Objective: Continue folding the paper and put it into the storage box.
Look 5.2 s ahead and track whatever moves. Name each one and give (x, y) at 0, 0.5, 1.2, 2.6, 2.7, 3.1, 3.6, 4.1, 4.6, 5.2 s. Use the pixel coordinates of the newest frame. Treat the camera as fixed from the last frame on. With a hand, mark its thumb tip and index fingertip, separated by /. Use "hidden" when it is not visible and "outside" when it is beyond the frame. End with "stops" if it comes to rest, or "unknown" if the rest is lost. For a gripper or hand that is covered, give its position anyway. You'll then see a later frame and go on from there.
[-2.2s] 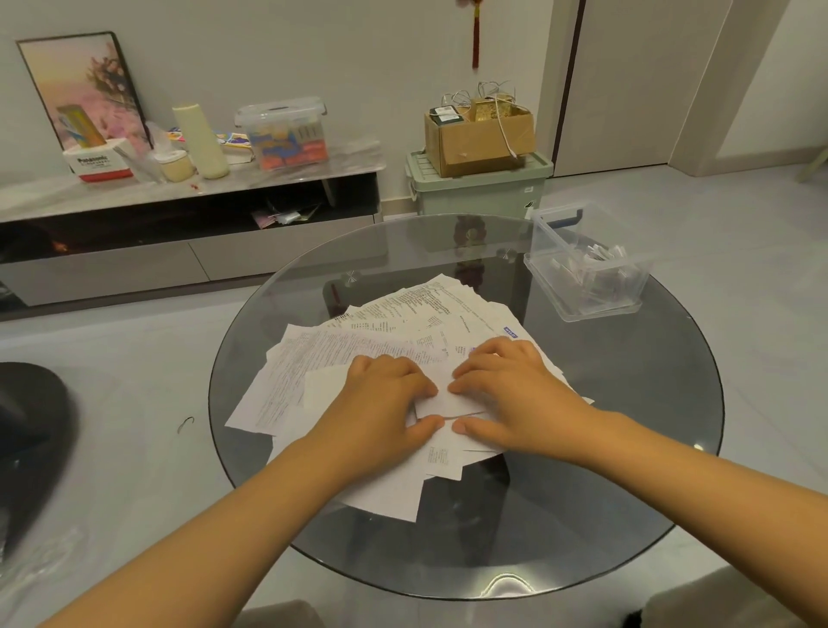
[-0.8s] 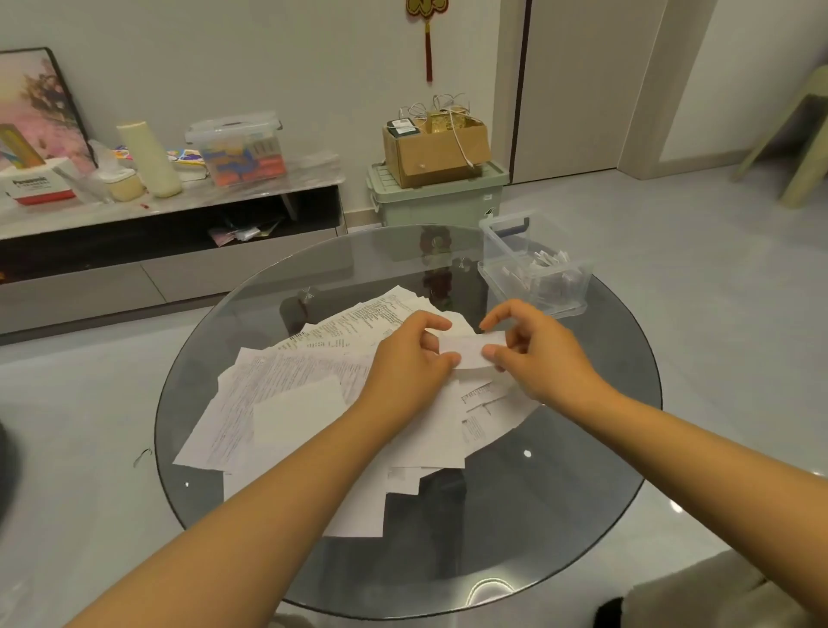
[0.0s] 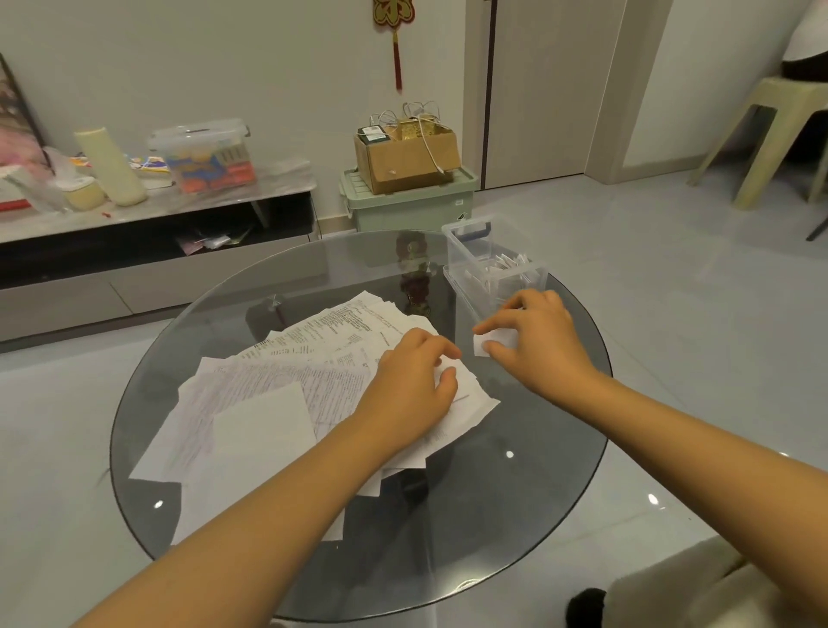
white paper slip: (326, 521) (326, 521) (343, 462) (377, 409) (378, 411) (381, 429) (381, 412) (383, 414) (454, 355) (502, 347)
left hand: (456, 363)/(463, 353) (331, 415)/(337, 398) (322, 479)/(323, 404) (369, 433)/(347, 426) (370, 440)/(344, 414) (371, 442)/(377, 413) (366, 399)/(369, 401) (376, 412)/(365, 390) (436, 350)/(437, 352) (485, 338)/(479, 336)
right hand: (481, 334)/(474, 321) (358, 416)/(343, 404) (340, 472)/(343, 423) (374, 431)/(377, 380) (375, 442)/(378, 374) (393, 436)/(375, 401) (387, 405)/(391, 400) (391, 406)/(393, 387) (464, 356)/(467, 346) (516, 344)/(519, 337)

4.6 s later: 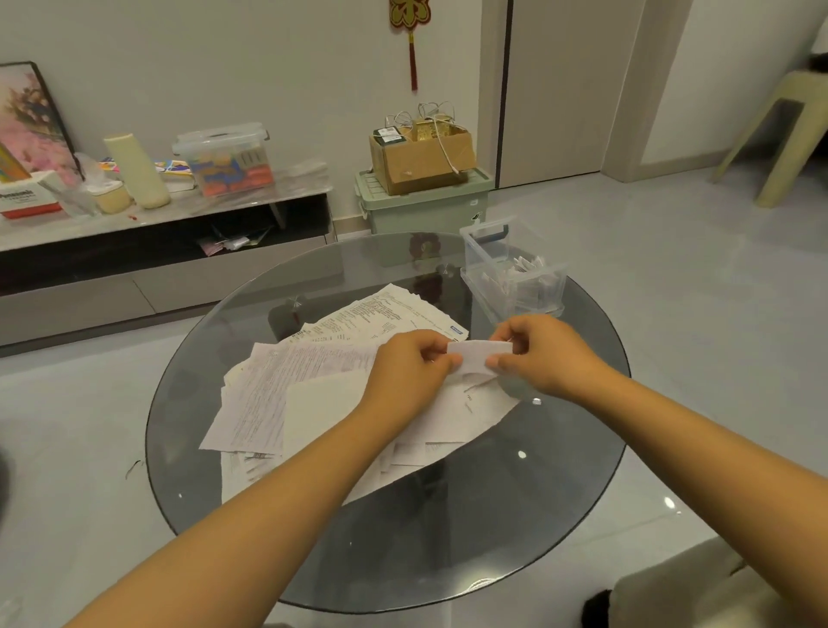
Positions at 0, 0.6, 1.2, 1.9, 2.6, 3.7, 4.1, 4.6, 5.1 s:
white paper slip: (476, 356) (522, 348) (523, 352) stops
cream leaflet with blue stripe: (321, 405) (321, 405) (321, 405) (321, 405) (360, 420) (390, 428) (388, 429) (385, 426) (379, 399)
left hand: (458, 351)/(460, 353) (505, 340)/(499, 337) (491, 352)/(503, 356) (416, 389)/(425, 366) (380, 480)/(372, 411) (347, 417)/(319, 361) (391, 493)/(382, 417) (374, 454)/(378, 447) (360, 416)/(342, 359)
right hand: (486, 357)/(488, 347) (536, 346)/(539, 339) (552, 364)/(539, 370) (476, 375)/(453, 360) (391, 480)/(373, 433) (413, 418)/(397, 393) (403, 491)/(382, 430) (409, 436)/(408, 439) (402, 406)/(402, 345)

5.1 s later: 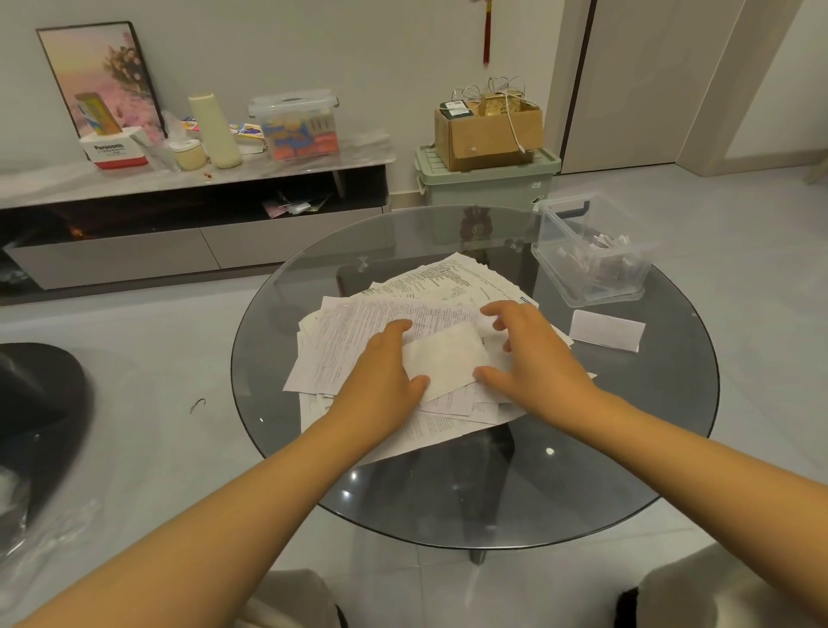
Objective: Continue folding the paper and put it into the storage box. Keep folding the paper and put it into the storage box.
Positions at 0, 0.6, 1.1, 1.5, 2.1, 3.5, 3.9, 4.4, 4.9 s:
cream leaflet with blue stripe: (446, 360) (462, 383) (466, 385) (474, 383) (474, 386) (595, 336) (599, 335) (598, 329) (619, 248)
left hand: (430, 372)/(415, 316) (445, 406)/(458, 382) (470, 407)/(458, 390) (461, 375)/(445, 390) (464, 388)/(462, 352) (594, 331)/(588, 311) (598, 334)/(598, 326) (603, 312)/(600, 326) (614, 235)/(613, 243)
right hand: (472, 367)/(476, 308) (452, 420)/(453, 377) (478, 381)/(492, 397) (481, 375)/(481, 378) (479, 386)/(475, 355) (612, 322)/(605, 297) (597, 333)/(589, 327) (604, 315)/(598, 319) (638, 243)/(626, 239)

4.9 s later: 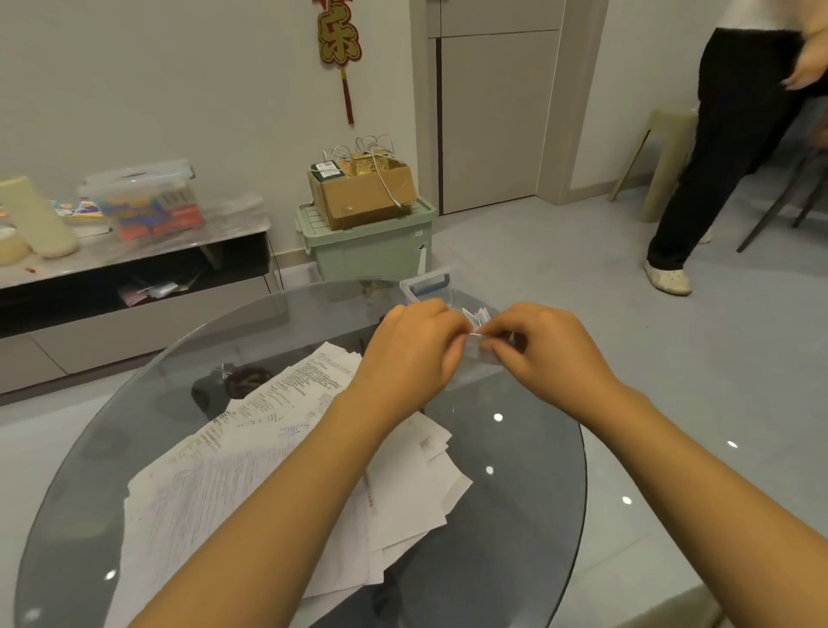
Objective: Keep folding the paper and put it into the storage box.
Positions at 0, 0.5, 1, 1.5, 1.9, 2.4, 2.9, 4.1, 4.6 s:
cream leaflet with blue stripe: (475, 333) (488, 277) (492, 287) (490, 297) (482, 315) (487, 317) (485, 318) (473, 316) (468, 322)
left hand: (461, 333)/(464, 336) (466, 326)/(476, 318) (471, 328)/(491, 322) (465, 327)/(486, 330) (462, 335)/(474, 320) (463, 331)/(487, 317) (456, 324)/(475, 318) (463, 327)/(465, 312) (456, 327)/(450, 328)
right hand: (485, 335)/(475, 329) (503, 284)/(496, 286) (507, 289)/(500, 289) (503, 294)/(495, 291) (497, 300)/(488, 286) (486, 317)/(490, 303) (491, 322)/(486, 306) (459, 331)/(469, 301) (484, 324)/(475, 317)

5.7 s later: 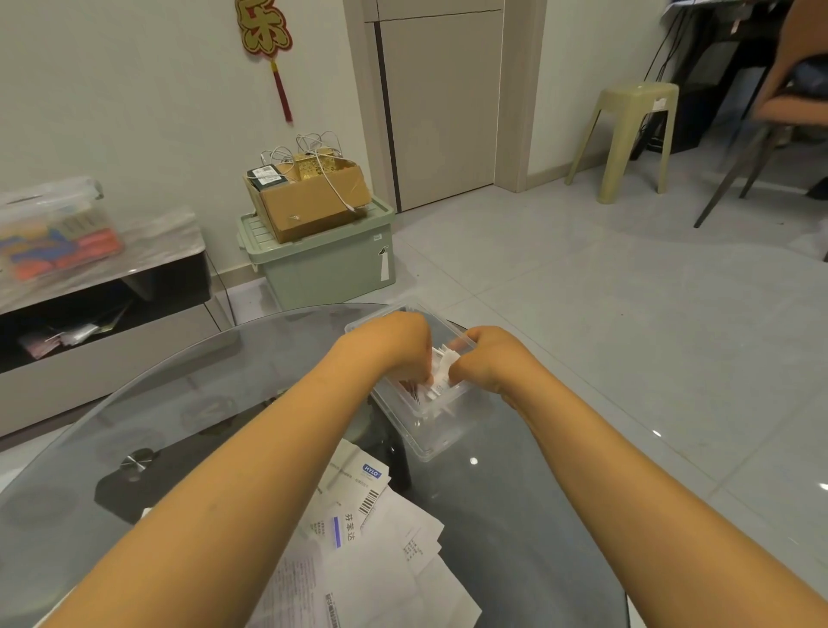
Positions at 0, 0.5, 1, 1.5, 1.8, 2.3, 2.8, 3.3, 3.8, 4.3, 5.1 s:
cream leaflet with blue stripe: (442, 366) (441, 364) (439, 370) (434, 371) (432, 371) (428, 374) (424, 386) (422, 383) (433, 387) (430, 379) (430, 377)
left hand: (428, 376)/(418, 372) (428, 372)/(425, 368) (414, 365)/(434, 353) (450, 378)/(448, 366) (416, 353)/(421, 356) (419, 361)/(416, 362) (410, 392)/(407, 379) (412, 393)/(412, 375) (418, 395)/(418, 381) (429, 384)/(422, 382) (405, 376)/(415, 384)
right hand: (453, 377)/(445, 354) (447, 370)/(440, 362) (442, 378)/(442, 355) (449, 364)/(445, 345) (442, 352)/(446, 340) (437, 350)/(455, 345) (434, 353)/(443, 346) (453, 346)/(454, 347) (446, 371)/(447, 353) (439, 367)/(443, 351) (450, 374)/(443, 352)

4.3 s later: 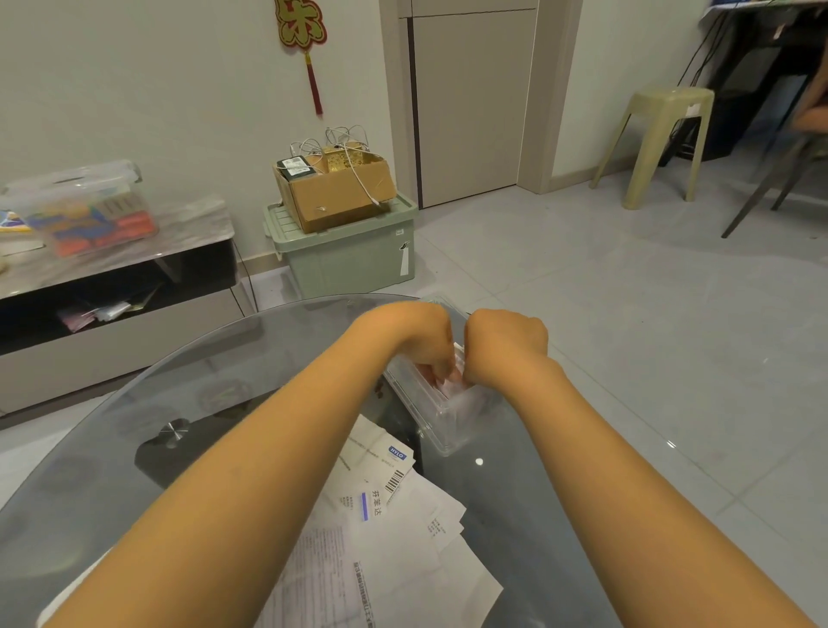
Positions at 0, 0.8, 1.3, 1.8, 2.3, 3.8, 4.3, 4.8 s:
cream leaflet with blue stripe: (457, 369) (456, 368) (442, 380) (444, 378) (443, 375) hidden (444, 422) (444, 422)
large pale lavender printed sheet: (317, 576) (317, 576) (317, 576) (317, 576) (317, 576) (317, 576) (317, 576) (239, 553)
left hand: (456, 374)/(448, 371) (432, 365)/(441, 373) (427, 366)/(432, 373) (437, 378)/(438, 374) (431, 390)/(427, 378) (384, 371)/(403, 364) outside/(318, 577) outside
right hand: (466, 358)/(470, 343) (475, 365)/(469, 344) (448, 374)/(455, 357) (444, 381)/(464, 370) (444, 376)/(464, 366) (428, 395)/(417, 373) (372, 583)/(364, 549) outside

